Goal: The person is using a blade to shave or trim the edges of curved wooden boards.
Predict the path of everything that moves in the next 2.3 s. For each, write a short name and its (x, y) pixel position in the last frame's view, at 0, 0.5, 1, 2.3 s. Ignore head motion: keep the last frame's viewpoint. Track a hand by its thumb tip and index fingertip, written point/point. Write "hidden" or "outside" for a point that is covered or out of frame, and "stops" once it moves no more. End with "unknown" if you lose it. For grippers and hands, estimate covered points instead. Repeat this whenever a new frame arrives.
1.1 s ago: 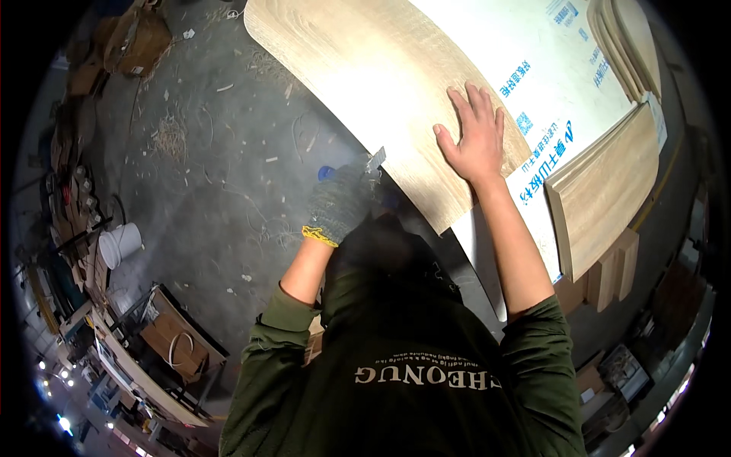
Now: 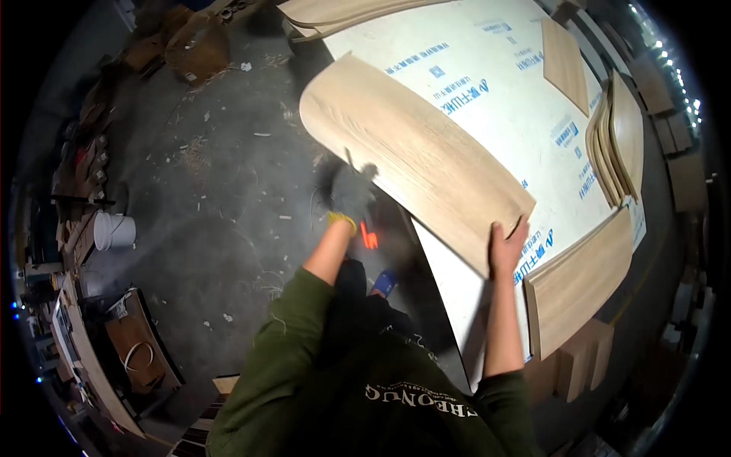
curved light wooden board: (417, 158) (424, 159) (425, 200) hidden
orange utility knife: (359, 199) (335, 188) (312, 177) (293, 186)
left hand: (374, 169)/(370, 180) (316, 296)/(322, 289) (319, 176)/(315, 158) (286, 189)/(282, 186)
right hand: (490, 225)/(521, 215) (353, 156)/(372, 120) (373, 173)/(386, 152) unknown

